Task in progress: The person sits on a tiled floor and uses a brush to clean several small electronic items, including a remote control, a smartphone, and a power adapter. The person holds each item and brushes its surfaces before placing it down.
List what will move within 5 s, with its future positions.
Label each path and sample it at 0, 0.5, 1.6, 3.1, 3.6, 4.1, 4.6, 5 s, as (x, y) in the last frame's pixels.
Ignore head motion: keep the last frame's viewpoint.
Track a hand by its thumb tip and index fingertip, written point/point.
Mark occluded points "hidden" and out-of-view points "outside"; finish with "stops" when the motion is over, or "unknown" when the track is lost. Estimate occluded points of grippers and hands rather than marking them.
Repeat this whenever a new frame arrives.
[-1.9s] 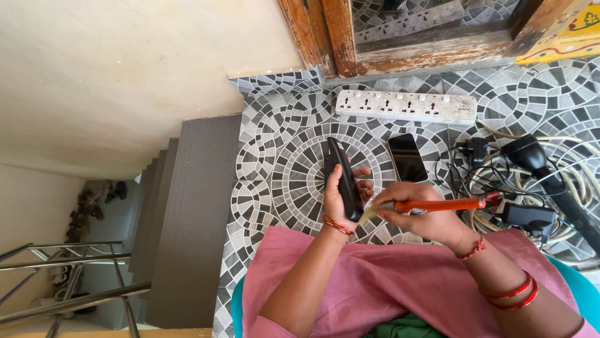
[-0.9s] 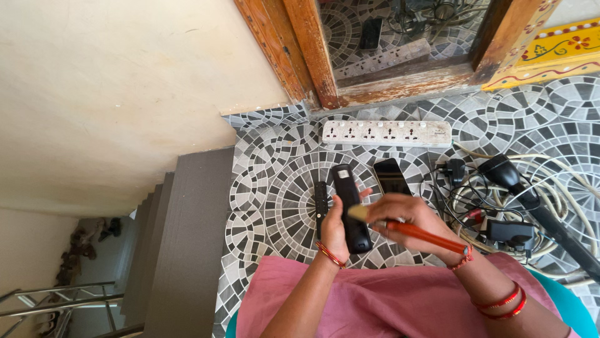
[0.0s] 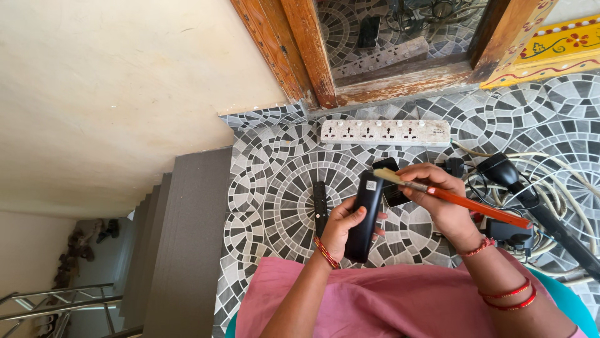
orange-handled paintbrush: (442, 195) (402, 245) (414, 222) (381, 236) (412, 180) (408, 184) (425, 181) (421, 173)
black remote with coloured buttons: (364, 216) (333, 199) (334, 203) (344, 203) (345, 200) (340, 209) stops
left hand: (363, 207)/(373, 200) (314, 189)/(329, 184) (322, 191)/(331, 187) (352, 214)/(339, 189) (355, 215)/(340, 190) (397, 243)/(395, 211) (398, 241)/(394, 208) (396, 238)/(392, 205)
right hand: (404, 190)/(402, 177) (383, 261)/(373, 258) (378, 226)/(372, 217) (390, 258)/(389, 255) (390, 187)/(394, 179) (400, 190)/(399, 185) (416, 183)/(421, 183) (406, 171)/(412, 163)

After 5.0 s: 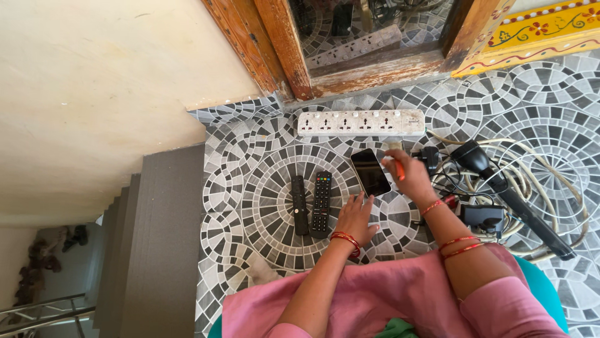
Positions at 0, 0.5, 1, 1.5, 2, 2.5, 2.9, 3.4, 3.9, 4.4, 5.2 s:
orange-handled paintbrush: (397, 163) (375, 178) (375, 180) (355, 183) (378, 181) (377, 173) (374, 174) (383, 173) (384, 172) (379, 173) (409, 157)
black remote with coloured buttons: (321, 204) (321, 204) (321, 204) (321, 204) (321, 204) (321, 204) (321, 204) (321, 204) (321, 204) (321, 204) (323, 189)
white smartphone with black screen: (370, 172) (361, 179) (358, 186) (338, 187) (333, 186) (342, 183) (344, 184) (340, 184) (342, 187) (356, 195) (332, 187)
black plug adapter with thin cord: (428, 158) (428, 158) (428, 158) (428, 158) (428, 158) (428, 158) (428, 158) (428, 158) (428, 158) (428, 158) (415, 148)
left hand: (377, 228)/(371, 196) (366, 208)/(345, 181) (363, 204)/(346, 189) (323, 183)/(344, 175) (307, 184)/(334, 170) (314, 180)/(345, 173) (316, 181)/(349, 174) (314, 179)/(341, 171) (334, 179)/(333, 172) (360, 209)/(342, 183) (354, 193)/(332, 173)
right hand: (383, 162)/(388, 154) (367, 191)/(370, 178) (369, 189)/(368, 181) (340, 194)/(345, 191) (356, 180)/(357, 187) (368, 165)/(361, 178) (364, 174)/(359, 175) (369, 174)/(363, 174) (372, 173)/(376, 175) (363, 172)/(365, 171) (408, 160)/(408, 149)

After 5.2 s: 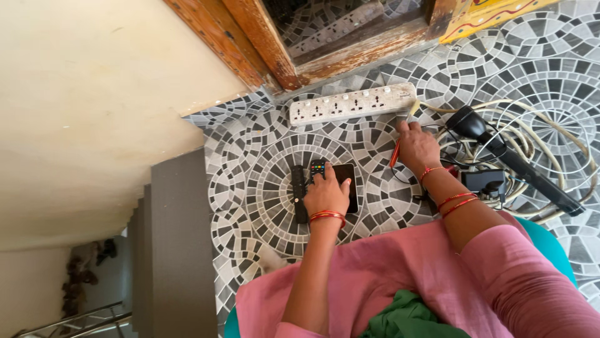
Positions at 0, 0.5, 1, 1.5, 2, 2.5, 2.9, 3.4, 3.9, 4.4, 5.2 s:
orange-handled paintbrush: (403, 136) (417, 118) (418, 106) (384, 109) (352, 165) (328, 178) (362, 177) (377, 177) (363, 177) (368, 182) (353, 188)
black remote with coloured buttons: (318, 178) (295, 170) (295, 170) (295, 170) hidden hidden hidden hidden hidden hidden hidden
black plug adapter with thin cord: (409, 127) (410, 124) (398, 110) (366, 115) (342, 169) (319, 182) (307, 168) (302, 167) (311, 172) (301, 171) (307, 168)
left hand: (349, 179)/(326, 162) (283, 302)/(248, 288) (236, 267)/(230, 258) (207, 245)/(191, 233) (294, 189)/(292, 181) (306, 175)/(317, 165) (296, 165)/(303, 160) (292, 167)/(294, 153) (297, 167)/(310, 154) (283, 167)/(291, 154) (298, 166)/(303, 161)
right hand: (402, 140)/(401, 129) (405, 133)/(414, 113) (396, 113)/(418, 97) (365, 111)/(383, 100) (338, 178)/(345, 159) (330, 191)/(324, 176) (352, 184)/(344, 169) (354, 176)/(355, 173) (351, 184)/(346, 171) (348, 183)/(345, 176) (340, 196)/(339, 182)

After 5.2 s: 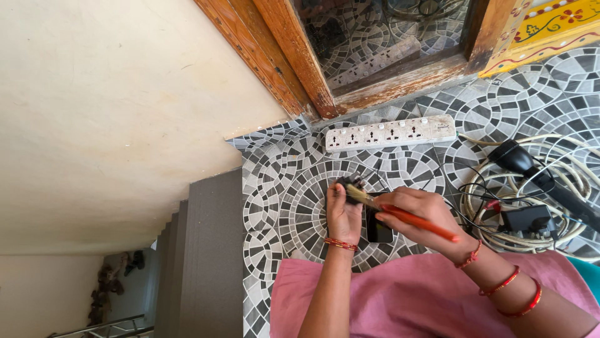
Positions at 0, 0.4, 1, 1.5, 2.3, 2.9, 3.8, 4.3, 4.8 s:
orange-handled paintbrush: (398, 212) (398, 207) (410, 205) (407, 201) (404, 198) (411, 206) (419, 192) (425, 212) (435, 181)
black plug adapter with thin cord: (348, 190) (346, 189) (343, 189) (346, 191) (346, 185) (353, 182) (348, 192) (344, 194) (293, 197)
left hand: (337, 186)/(342, 182) (331, 188)/(340, 183) (324, 188)/(342, 180) (331, 186)/(340, 179) (329, 186)/(334, 170) (332, 185)/(337, 168) (346, 191)/(341, 174) (331, 190)/(336, 172) (273, 197)/(289, 178)
right hand: (385, 220)/(384, 206) (385, 212)/(386, 197) (387, 206)/(383, 196) (390, 204)/(385, 193) (390, 200)/(389, 186) (386, 204)/(384, 191) (399, 190)/(392, 186) (382, 206)/(374, 192) (413, 193)/(417, 192)

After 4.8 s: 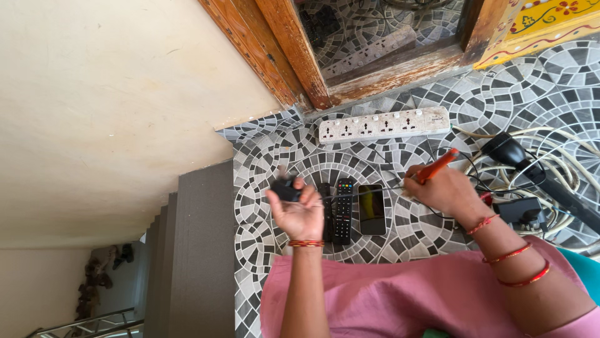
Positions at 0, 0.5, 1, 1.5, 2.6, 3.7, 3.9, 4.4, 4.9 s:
orange-handled paintbrush: (429, 172) (447, 177) (436, 181) (451, 170) (435, 178) (434, 184) (442, 167) (453, 152) (506, 140)
black plug adapter with thin cord: (286, 190) (296, 186) (326, 190) (271, 197) (346, 196) (355, 190) (335, 186) (249, 199) (298, 186)
left hand: (265, 190)/(282, 170) (301, 184)/(294, 167) (349, 193)/(336, 182) (278, 185)/(276, 185) (368, 206)/(354, 183) (368, 199)/(363, 180) (346, 191)/(348, 180) (235, 200)/(246, 184) (318, 185)/(302, 174)
right hand: (407, 184)/(411, 183) (399, 169)/(393, 157) (394, 181)/(390, 173) (419, 156)/(422, 148) (405, 179)/(393, 179) (384, 193)/(377, 184) (395, 179)/(391, 171) (418, 164)/(419, 157) (476, 128)/(473, 116)

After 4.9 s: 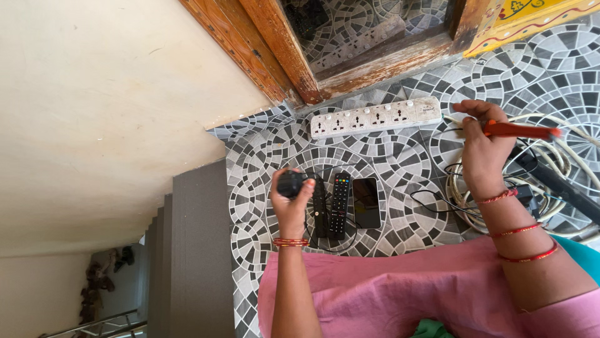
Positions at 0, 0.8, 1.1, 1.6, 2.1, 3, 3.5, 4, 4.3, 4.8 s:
orange-handled paintbrush: (497, 130) (503, 139) (397, 191) (387, 176) (428, 147) (422, 155) (468, 139) (419, 154) (401, 165) (360, 231)
black plug adapter with thin cord: (292, 184) (326, 189) (330, 196) (260, 194) (330, 192) (340, 186) (334, 183) (326, 186) (301, 180) (267, 186)
left hand: (312, 182)/(295, 172) (347, 190)/(330, 175) (350, 207)/(337, 184) (255, 185)/(255, 180) (344, 189)/(338, 185) (358, 187)/(351, 179) (348, 186)/(337, 175) (344, 191)/(332, 177) (322, 178)/(306, 169) (287, 176)/(269, 172)
right hand: (466, 118)/(463, 106) (488, 124)/(448, 117) (376, 204)/(344, 177) (376, 194)/(372, 193) (406, 142)/(405, 150) (412, 144)/(396, 146) (454, 122)/(436, 122) (393, 153)/(387, 156) (378, 169)/(376, 173) (360, 243)/(356, 239)

